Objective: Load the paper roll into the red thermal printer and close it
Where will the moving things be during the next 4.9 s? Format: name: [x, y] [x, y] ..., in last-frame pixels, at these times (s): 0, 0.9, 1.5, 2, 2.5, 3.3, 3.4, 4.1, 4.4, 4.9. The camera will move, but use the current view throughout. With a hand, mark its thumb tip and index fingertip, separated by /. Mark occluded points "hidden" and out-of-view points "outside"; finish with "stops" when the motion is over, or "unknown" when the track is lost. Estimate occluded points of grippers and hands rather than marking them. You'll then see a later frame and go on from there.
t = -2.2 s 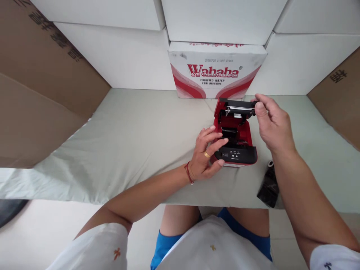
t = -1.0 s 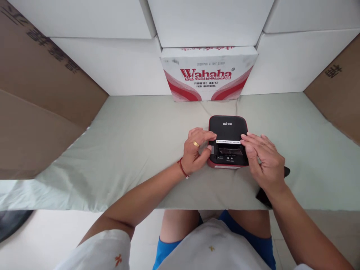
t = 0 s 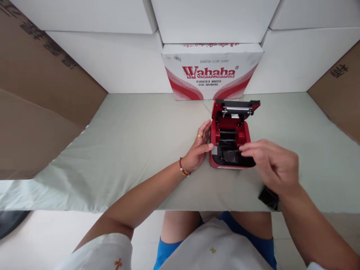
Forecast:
black paper roll with long tail: [228, 140] [240, 170] [248, 190] stops
black paper roll with short tail: [269, 195] [274, 182] [275, 177] [242, 147] [226, 132] [232, 157] [232, 157] [232, 157] [232, 157] [229, 139]
left hand: [213, 145]/[211, 121] [212, 142]/[212, 125] [213, 143]/[212, 126] [206, 146]/[209, 129] [226, 169]/[231, 154] [224, 168]/[233, 163] [225, 168]/[234, 163] [215, 148]/[208, 120] [215, 148]/[208, 118] [216, 151]/[214, 122]

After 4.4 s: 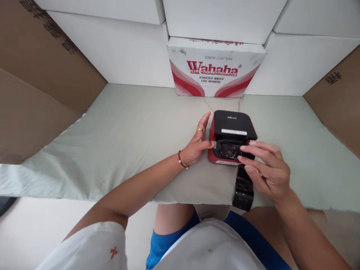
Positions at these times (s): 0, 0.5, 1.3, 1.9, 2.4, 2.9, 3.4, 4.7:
black paper roll with long tail: [244, 185] [244, 185] [244, 185] [251, 151] [228, 131] [226, 135] stops
black paper roll with short tail: [229, 150] [228, 135] [272, 171] [278, 172] stops
left hand: [214, 143]/[209, 113] [215, 145]/[214, 117] [214, 145]/[214, 118] [215, 145]/[215, 118] [215, 143]/[216, 120] [221, 158]/[228, 150] [220, 160]/[227, 147] [213, 142]/[205, 115]
right hand: [245, 164]/[235, 162] [231, 132]/[228, 131] [263, 159]/[259, 154] [250, 141]/[246, 132] [229, 128]/[225, 120] [258, 92]/[257, 83] [253, 141]/[238, 134] [251, 157]/[236, 160]

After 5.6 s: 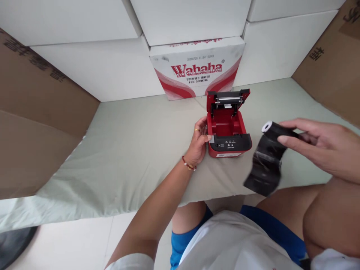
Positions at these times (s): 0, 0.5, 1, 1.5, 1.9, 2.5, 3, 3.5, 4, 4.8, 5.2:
black paper roll with long tail: [273, 146] [251, 172] stops
black paper roll with short tail: [276, 154] [275, 153] [250, 140] [223, 127] [232, 142] [232, 142] [232, 142] [232, 142] [232, 142] [226, 130] [225, 128]
left hand: [211, 136]/[207, 118] [213, 137]/[207, 126] [205, 135]/[204, 132] [227, 154]/[229, 142] [230, 159]/[236, 151] [229, 159]/[240, 153] [228, 158]/[237, 148] [216, 139]/[202, 117] [216, 141]/[205, 119] stops

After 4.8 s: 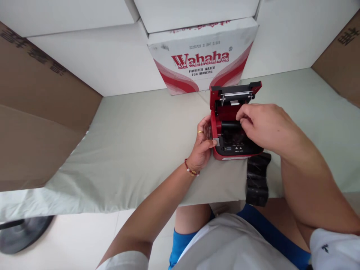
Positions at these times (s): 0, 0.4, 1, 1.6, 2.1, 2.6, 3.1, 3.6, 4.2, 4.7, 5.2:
black paper roll with long tail: [258, 176] [258, 176] [258, 176] [258, 176] [258, 176] [264, 173] [233, 129] [237, 144] stops
black paper roll with short tail: [231, 129] [230, 126] [226, 128] [235, 121] [281, 151] [275, 168] stops
left hand: [217, 141]/[210, 117] [218, 141]/[211, 117] [218, 137]/[211, 118] [217, 138]/[211, 118] [217, 138]/[212, 118] [217, 138]/[211, 118] [217, 138]/[211, 118] [228, 156]/[234, 148] [226, 156]/[233, 153] [208, 141]/[213, 121] [217, 139]/[199, 109]
right hand: [241, 121]/[234, 120] [238, 127]/[232, 121] [233, 121]/[230, 122] [239, 119]/[236, 116] [286, 143]/[279, 140] [270, 167]/[257, 161] [237, 123]/[228, 116] [233, 113]/[227, 111] [256, 123]/[241, 121] [256, 132]/[240, 127] [267, 153]/[245, 145]

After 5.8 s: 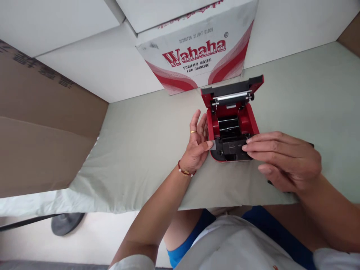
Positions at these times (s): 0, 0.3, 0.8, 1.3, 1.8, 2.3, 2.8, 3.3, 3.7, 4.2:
black paper roll with long tail: [229, 130] [229, 130] [229, 131] [228, 126] [284, 157] [263, 183] stops
black paper roll with short tail: [284, 173] [284, 173] [284, 173] [284, 173] hidden hidden [241, 136] [228, 125] [234, 147] [234, 147]
left hand: [214, 145]/[199, 110] [214, 145]/[207, 113] [214, 144]/[207, 113] [213, 142]/[208, 113] [213, 142]/[207, 113] [213, 142]/[208, 114] [210, 141]/[204, 117] [229, 164]/[238, 151] [233, 162]/[245, 151] [230, 162]/[240, 153]
right hand: [257, 165]/[244, 168] [235, 126]/[235, 131] [227, 121]/[234, 125] [234, 123]/[226, 115] [284, 145]/[280, 136] unknown

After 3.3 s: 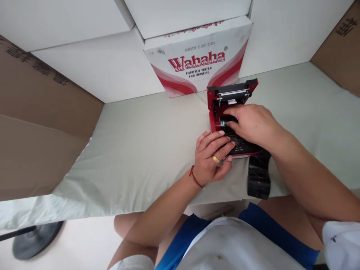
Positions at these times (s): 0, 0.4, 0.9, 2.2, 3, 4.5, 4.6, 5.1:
black paper roll with long tail: [259, 173] [259, 173] [259, 173] [259, 173] [259, 173] hidden hidden [227, 125]
black paper roll with short tail: [229, 124] [235, 143] [235, 143] [235, 143] [229, 129] hidden [287, 158] [287, 158]
left hand: [231, 159]/[240, 145] [234, 157]/[246, 145] [231, 158]/[241, 148] [217, 141]/[195, 111] [217, 142]/[208, 117] [207, 133]/[207, 119] [204, 133]/[204, 120] [233, 164]/[240, 148]
right hand: [228, 122]/[221, 118] [259, 75]/[254, 65] [256, 132]/[239, 131] [253, 157]/[245, 148] [235, 121]/[236, 127] unknown

